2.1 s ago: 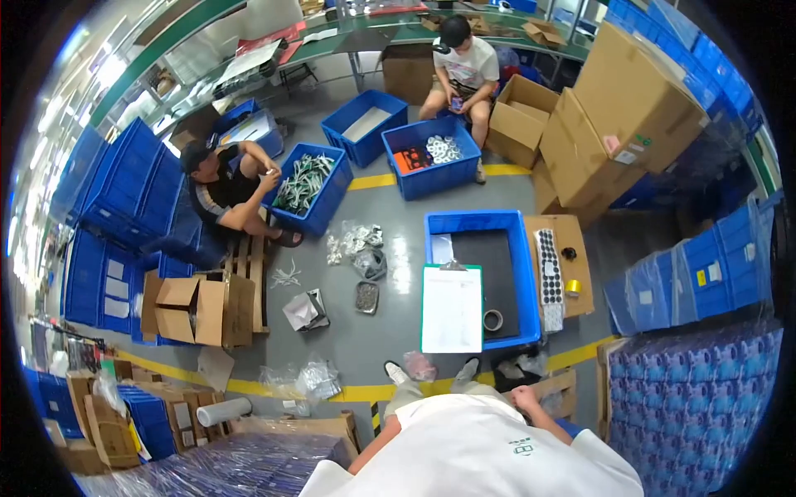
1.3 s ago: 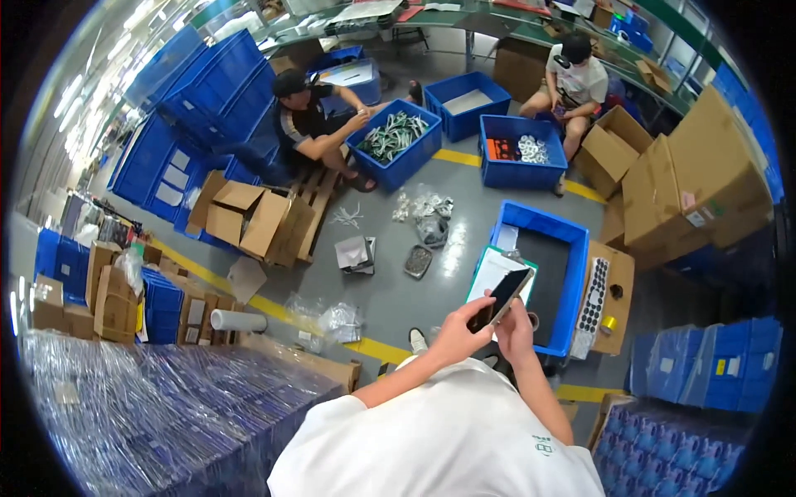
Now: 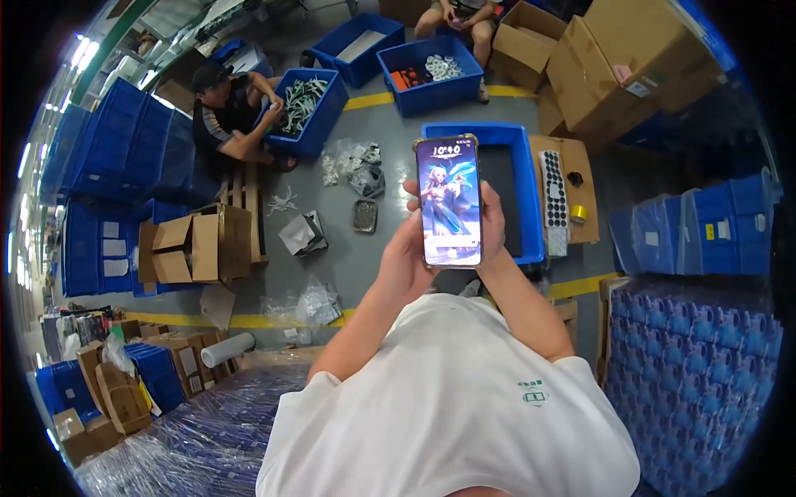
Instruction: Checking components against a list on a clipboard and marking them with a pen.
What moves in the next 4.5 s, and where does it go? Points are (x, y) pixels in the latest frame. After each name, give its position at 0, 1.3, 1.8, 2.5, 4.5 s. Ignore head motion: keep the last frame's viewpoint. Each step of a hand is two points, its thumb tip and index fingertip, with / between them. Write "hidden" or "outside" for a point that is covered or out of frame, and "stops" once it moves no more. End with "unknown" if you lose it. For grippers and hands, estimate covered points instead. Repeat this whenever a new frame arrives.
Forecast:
smartphone: (449, 201) (372, 354) (376, 344) hidden hidden
left hand: (415, 212)/(445, 204) (377, 345)/(371, 352) (385, 325)/(388, 333) (426, 333)/(432, 334) (375, 283)/(377, 276)
right hand: (488, 180)/(428, 168) (407, 330)/(406, 329) (408, 329)/(409, 328) (493, 316)/(493, 315) (452, 293)/(450, 290)

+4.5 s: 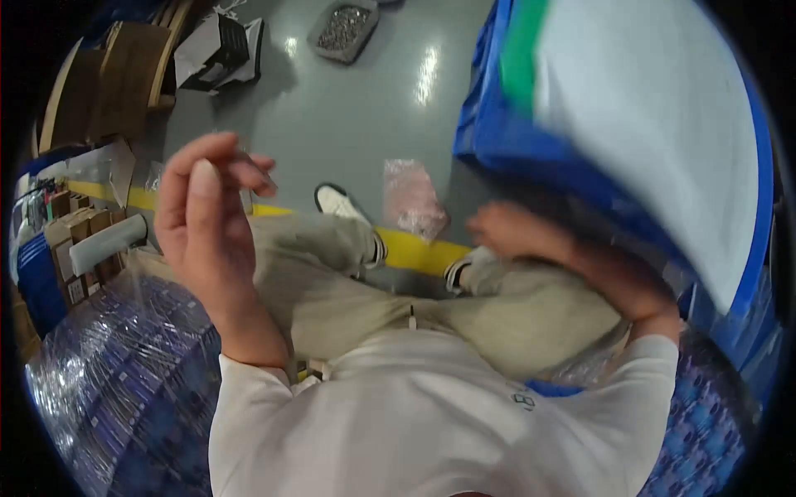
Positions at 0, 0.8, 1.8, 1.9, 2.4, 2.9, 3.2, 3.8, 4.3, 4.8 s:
small thin white strip: hidden hidden (422, 159) (402, 202) (386, 284) (380, 206) (404, 174) hidden hidden outside
left hand: (204, 168)/(230, 131) (287, 108)/(298, 105) (350, 134)/(373, 122) (335, 196)/(365, 168) (338, 288)/(375, 268) (376, 204)/(379, 201) (399, 172)/(404, 176) (401, 169)/(402, 176) (390, 173)/(393, 178) (383, 163)/(387, 170)
right hand: (482, 240)/(478, 230) (441, 234)/(443, 236) (438, 165)/(467, 140) (429, 210)/(470, 181) (405, 288)/(462, 294) (391, 220)/(395, 216) (410, 184)/(414, 182) (431, 185)/(432, 184) (366, 217)/(355, 196) outside

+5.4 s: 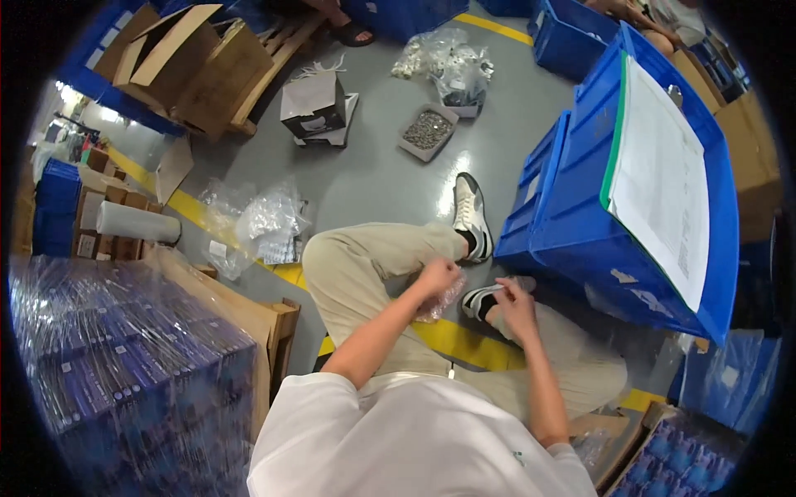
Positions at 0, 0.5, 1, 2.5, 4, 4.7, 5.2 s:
small thin white strip: (496, 287) (469, 303) (461, 305) hidden (467, 271) hidden hidden
left hand: (457, 271)/(454, 276) (467, 306)/(461, 310) (459, 302)/(452, 299) (440, 242)/(437, 239) (462, 276)/(460, 278) (371, 221)/(375, 231) (276, 263)/(280, 267)
right hand: (499, 294)/(498, 284) (468, 310)/(468, 300) (461, 308)/(462, 305) (468, 310)/(466, 306) (471, 275)/(471, 275) (506, 284)/(507, 286) (510, 283)/(515, 283)

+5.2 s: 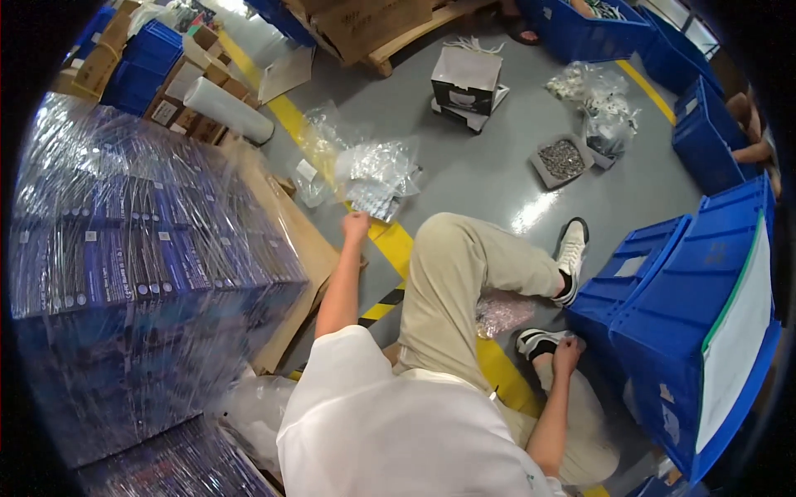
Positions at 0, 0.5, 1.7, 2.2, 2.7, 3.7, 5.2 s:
green clipboard with printed list: (739, 335) (739, 335) (739, 335) (739, 335) (739, 335) (739, 335) (728, 357)
left hand: (364, 212)/(365, 218) (395, 204)/(391, 208) (527, 255)/(513, 241) (509, 242)/(502, 221) (488, 234)/(472, 218) (552, 232)/(533, 224) (708, 262)/(706, 278)
right hand: (566, 338)/(568, 339) (566, 341)/(568, 344) (538, 351)/(562, 345) (538, 359)/(546, 355) (499, 442)/(523, 413) (642, 488)/(652, 459) (615, 470)/(616, 460)

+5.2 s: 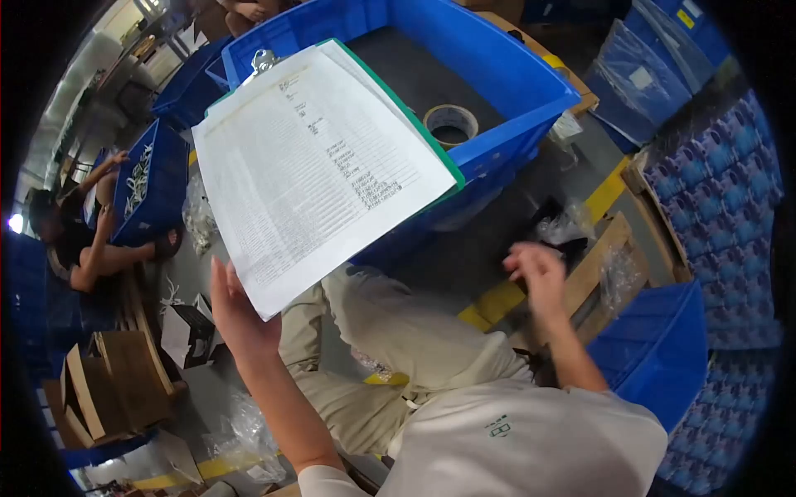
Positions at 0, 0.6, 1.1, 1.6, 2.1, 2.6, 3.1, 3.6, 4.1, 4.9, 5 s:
green clipboard with printed list: (317, 168) (293, 229) (279, 244) (313, 204) (309, 392) (322, 367) (323, 350) (322, 349) (316, 354) (307, 353) (307, 351)
dark blue patterned pen: hidden hidden hidden (410, 124) (385, 355) (399, 331) (415, 375) (397, 352) (358, 369) (341, 358) (340, 358)
left hand: (213, 261)/(242, 237) (275, 341)/(304, 310) (224, 340)/(258, 293) (252, 255)/(283, 238) (315, 429)/(316, 399) (303, 392)/(313, 374) (311, 374)/(315, 356) (315, 383)/(300, 365) (309, 382)/(300, 365) (292, 376)/(294, 359) (293, 378)/(294, 360)
right hand: (525, 251)/(514, 249) (379, 114)/(384, 104) (372, 20)/(374, 6) (380, 116)/(374, 95) (362, 349)/(330, 311) (383, 325)/(366, 308) (404, 384)/(393, 367) (385, 360)/(369, 348) (353, 378)/(341, 368) (336, 363)/(325, 358) (336, 362)/(326, 358)

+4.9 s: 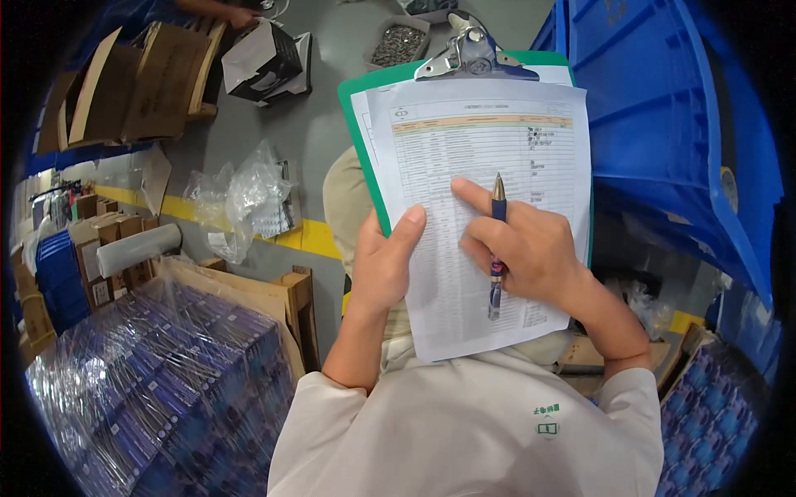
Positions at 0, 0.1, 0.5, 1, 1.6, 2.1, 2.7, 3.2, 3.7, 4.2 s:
green clipboard with printed list: (476, 205) (478, 203) (477, 201) (476, 200) (475, 202) (473, 204) (477, 204) (478, 205) (474, 206) (467, 241)
dark blue patterned pen: (498, 246) (495, 244) (493, 249) (493, 241) (490, 241) (509, 241) (501, 240) (477, 242) (542, 234) (542, 270)
left hand: (415, 207)/(427, 184) (416, 210)/(426, 185) (412, 199)/(429, 179) (419, 198)/(433, 179) (419, 202)/(434, 182) (411, 200)/(429, 181) (413, 188)/(422, 167) (417, 192)/(424, 168) (427, 202)/(425, 174) (414, 240)/(414, 210)
right hand: (479, 240)/(486, 230) (479, 239)/(485, 231) (481, 241)/(482, 235) (481, 232)/(484, 227) (480, 231)/(479, 226) (493, 234)/(492, 224) (491, 231)/(484, 218) (481, 238)/(457, 225) (531, 224)/(520, 206) (528, 255)/(525, 242)

